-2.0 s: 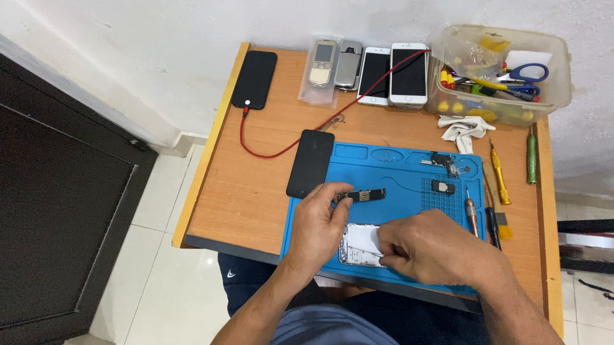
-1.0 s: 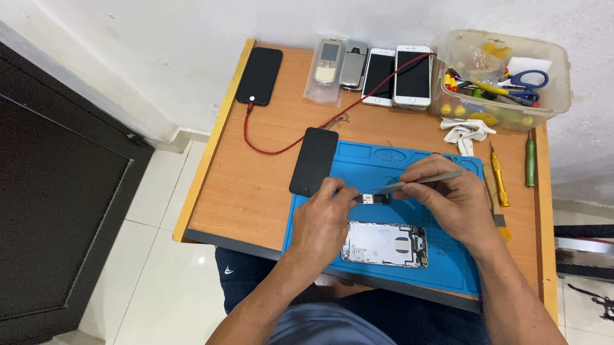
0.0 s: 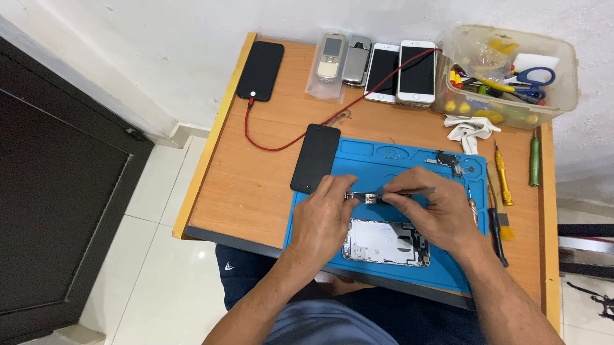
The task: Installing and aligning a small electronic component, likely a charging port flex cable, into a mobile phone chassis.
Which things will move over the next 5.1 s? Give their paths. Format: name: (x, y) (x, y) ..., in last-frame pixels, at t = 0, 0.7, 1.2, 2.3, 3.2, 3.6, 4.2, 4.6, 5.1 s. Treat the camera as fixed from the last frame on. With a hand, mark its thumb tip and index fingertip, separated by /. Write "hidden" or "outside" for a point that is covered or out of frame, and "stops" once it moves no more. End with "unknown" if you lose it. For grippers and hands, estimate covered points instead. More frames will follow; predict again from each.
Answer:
left hand: (351, 199)/(355, 178) (351, 200)/(355, 181) (353, 199)/(356, 189) (354, 197)/(356, 190) (354, 198)/(357, 192) (355, 198)/(356, 192) (347, 207)/(348, 194) stops
right hand: (388, 194)/(385, 188) (394, 193)/(388, 187) (393, 188)/(390, 183) (388, 185)/(387, 180) (404, 183)/(403, 182) (400, 185)/(399, 183) (397, 189)/(395, 185) (393, 190)/(391, 185) (391, 192)/(388, 189)

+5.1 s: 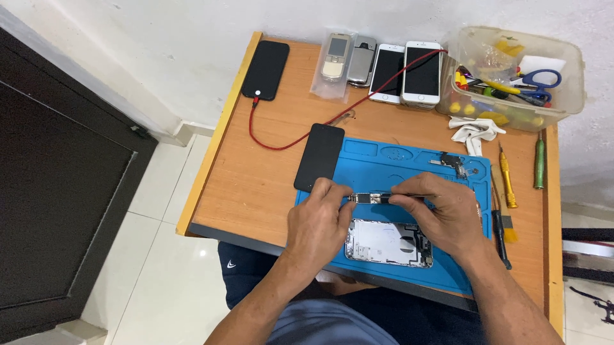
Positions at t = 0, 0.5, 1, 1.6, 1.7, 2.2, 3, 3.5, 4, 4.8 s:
phone logic board: (370, 198) (372, 200) (377, 198) (385, 195) (383, 191) (355, 181) (369, 196) stops
metal tweezers: (408, 196) (409, 200) (415, 196) (420, 192) (429, 191) (429, 188) (420, 190) (414, 192) (414, 194) (422, 195)
left hand: (349, 203)/(350, 194) (349, 205)/(350, 194) (358, 202)/(357, 189) (370, 203)/(370, 194) (369, 198)/(372, 186) (361, 187)/(355, 176) (361, 195)/(364, 193) (357, 199)/(364, 193) (359, 198)/(364, 194) (359, 196)/(370, 190)
right hand: (395, 192)/(392, 189) (394, 196)/(392, 195) (406, 192)/(404, 194) (408, 188)/(407, 192) (409, 187)/(408, 191) (415, 181)/(415, 185) (412, 184)/(411, 178) (404, 187)/(402, 183) (401, 191)/(398, 190) (412, 190)/(410, 191)

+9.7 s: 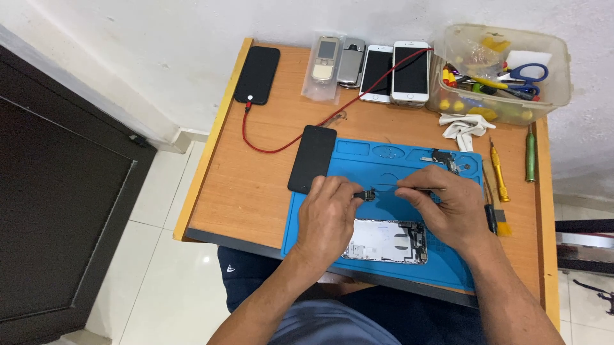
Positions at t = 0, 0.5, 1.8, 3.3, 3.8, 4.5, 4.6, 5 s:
phone logic board: (364, 195) (364, 195) (364, 195) (357, 130) (374, 141) (377, 173) stops
metal tweezers: (410, 190) (409, 191) (409, 192) (436, 223) stops
left hand: (356, 197)/(360, 190) (356, 197)/(360, 190) (355, 198)/(360, 191) (349, 130)/(354, 130) (365, 143)/(366, 138) (354, 174)/(359, 180) (353, 165)/(356, 174) (353, 158)/(357, 173)
right hand: (400, 184)/(398, 183) (399, 186)/(396, 186) (399, 188)/(396, 189) (415, 147)/(419, 155) (418, 148)/(415, 152) (404, 171)/(400, 179) (405, 174)/(400, 182) (409, 175)/(401, 185)

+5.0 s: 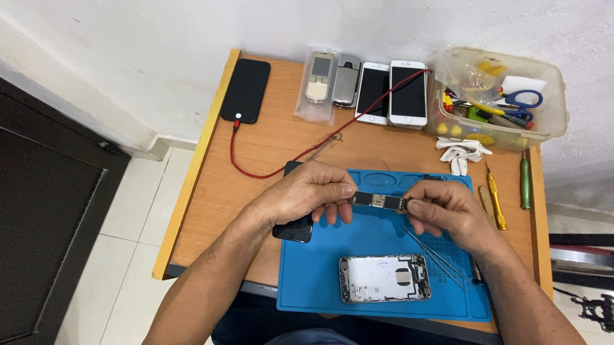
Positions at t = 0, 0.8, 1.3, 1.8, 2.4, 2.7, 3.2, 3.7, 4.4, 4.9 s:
phone logic board: (379, 200) (380, 202) (378, 204) (387, 201) (389, 204) (388, 203) (388, 201) (389, 200) (393, 211) (422, 190)
small wooden brush with yellow bristles: (485, 203) (485, 203) (485, 203) (485, 203) (523, 235) (520, 234) (533, 213) (473, 194) (512, 191) (532, 176)
left hand: (353, 189)/(357, 204) (362, 203)/(365, 209) (360, 202)/(360, 209) (370, 201)/(369, 208) (372, 202)/(370, 211) (372, 202)/(370, 211) (373, 201)/(369, 209) (374, 200)/(372, 209) (378, 204)/(375, 214) (409, 186)/(405, 195)
right hand: (410, 205)/(402, 214) (411, 209)/(401, 214) (517, 176)/(519, 187) (486, 197)/(496, 201) (498, 204)/(509, 208) (494, 203)/(507, 211) (535, 186)/(543, 191) (488, 185)/(470, 189) (533, 176)/(521, 186) (528, 159)/(529, 165)

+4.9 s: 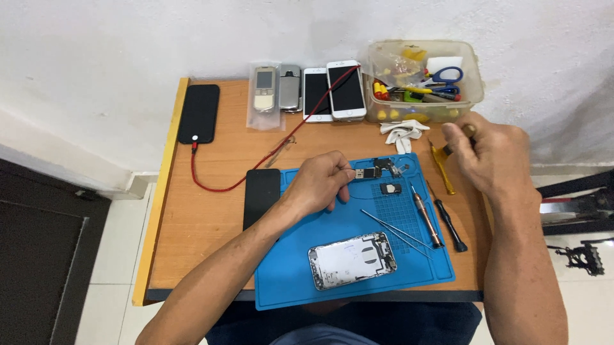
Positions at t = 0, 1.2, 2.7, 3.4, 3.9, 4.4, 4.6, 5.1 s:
phone logic board: (364, 173) hidden hidden hidden (359, 170) (345, 173) stops
small wooden brush with yellow bristles: (455, 142) (449, 184) hidden hidden hidden hidden hidden hidden
small black and silver speaker module: (390, 189) (394, 188) (387, 198) (388, 198) (367, 177) stops
left hand: (352, 172)/(351, 181) (388, 200)/(382, 186) (380, 190)/(369, 192) (385, 200)/(381, 194) (363, 174)/(352, 190) (364, 181)/(367, 163) (363, 180)/(363, 162) (365, 179)/(368, 166)
right hand: (450, 128)/(454, 133) (433, 146)/(449, 157) (401, 181)/(400, 166) (395, 178)/(399, 175) (374, 184)/(367, 178) stops

